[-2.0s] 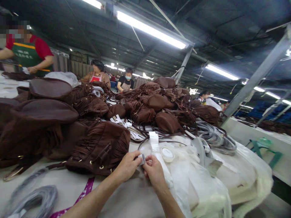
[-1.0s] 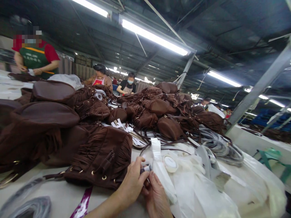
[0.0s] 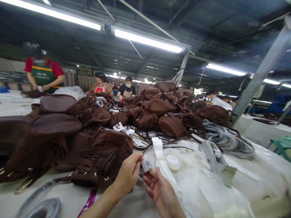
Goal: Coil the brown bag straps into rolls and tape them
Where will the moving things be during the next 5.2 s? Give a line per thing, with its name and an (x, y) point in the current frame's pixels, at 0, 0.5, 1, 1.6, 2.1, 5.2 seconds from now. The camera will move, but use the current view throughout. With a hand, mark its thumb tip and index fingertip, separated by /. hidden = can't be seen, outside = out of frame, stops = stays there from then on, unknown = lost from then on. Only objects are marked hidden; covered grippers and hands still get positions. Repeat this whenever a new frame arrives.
brown pleated bucket bag: (104, 157) (104, 157) (111, 161) (114, 158) (114, 159) (112, 158)
small plastic-wrapped strap coil: (145, 167) (148, 179) (139, 204) (146, 197) stops
left hand: (139, 161)/(145, 163) (140, 191)/(146, 173) (79, 192)/(88, 172) (114, 171)/(111, 159) (112, 175)/(115, 170) (109, 206)/(102, 212)
right hand: (154, 166)/(147, 169) (151, 176)/(147, 167) (145, 202)/(149, 204) (109, 160)/(113, 159) (108, 158)/(110, 158) unknown

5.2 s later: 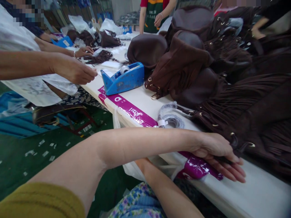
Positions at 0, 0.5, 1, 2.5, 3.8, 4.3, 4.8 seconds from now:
white tissue wrapping sheet: hidden hidden hidden (231, 167) (261, 183) (233, 168) (231, 163)
left hand: (240, 164)/(242, 166) (241, 165)/(242, 166) (236, 165)/(242, 169) (238, 147)/(231, 133) (250, 129)/(244, 136) (251, 156)/(243, 147) (246, 151)/(240, 141)

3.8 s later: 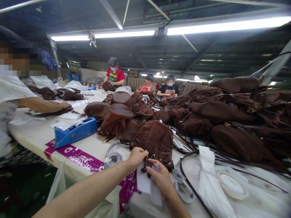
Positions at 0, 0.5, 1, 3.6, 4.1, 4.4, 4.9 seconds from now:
white tissue wrapping sheet: (155, 185) (145, 182) (140, 178) hidden hidden hidden (147, 174)
left hand: (149, 153)/(146, 158) (148, 169)/(147, 165) (146, 167)/(145, 162) unknown
right hand: (146, 167)/(147, 161) (151, 160)/(151, 155) (150, 164)/(150, 167) unknown

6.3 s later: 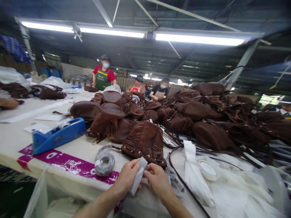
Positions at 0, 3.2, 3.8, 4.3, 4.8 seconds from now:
brown pleated bucket bag: (105, 121) (142, 110) (148, 124) (156, 127) (156, 139)
long plastic-sleeved bag strap: hidden (136, 124) (159, 127) (170, 135) (161, 120)
left hand: (143, 160)/(144, 161) (124, 95)/(125, 97) (139, 121)/(135, 107) (155, 129)/(163, 119) (166, 101)/(169, 102)
right hand: (144, 171)/(145, 173) (159, 141)/(155, 138) (155, 127)/(158, 130) (169, 115)/(174, 119) (168, 125)/(157, 130)

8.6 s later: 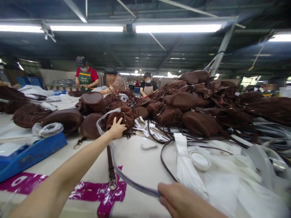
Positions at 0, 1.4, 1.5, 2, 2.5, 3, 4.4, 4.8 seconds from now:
brown pleated bucket bag: (121, 121) (125, 127) stops
long plastic-sleeved bag strap: (119, 173) (68, 178) (72, 176) (73, 176) (73, 178) (71, 180) (71, 180) (70, 177)
left hand: (125, 133)/(131, 132) (134, 185)/(137, 189) (135, 186)/(138, 190) (134, 181)/(137, 185) (139, 185)/(145, 187) (142, 187)/(148, 187) (147, 191)/(148, 187) (145, 185)/(148, 184)
right hand: (162, 200)/(162, 205) (157, 176)/(157, 185) (158, 176)/(159, 192) (148, 175)/(146, 182) (150, 170)/(148, 173) (150, 172)/(151, 180) (155, 183)/(151, 187) (156, 187)/(154, 191)

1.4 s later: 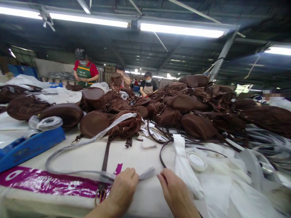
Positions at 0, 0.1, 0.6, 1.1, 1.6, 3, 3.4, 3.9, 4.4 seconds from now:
long plastic-sleeved bag strap: (68, 172) (72, 170) (74, 170) (73, 172) (71, 173) (71, 174) (70, 170) (76, 166) (79, 163)
left hand: (133, 181)/(136, 185) (134, 183)/(137, 186) (134, 177)/(136, 181) (139, 181)/(144, 184) (141, 184)/(147, 184) (146, 187)/(147, 184) (144, 182)/(148, 180) (146, 179)/(146, 178) (143, 175)/(145, 176)
right hand: (157, 174)/(157, 182) (158, 173)/(158, 189) (147, 173)/(145, 178) (150, 168)/(147, 170) (149, 170)/(150, 177) (155, 180)/(150, 184) (155, 184)/(153, 187) (153, 180)/(152, 182) (152, 176)/(151, 176)

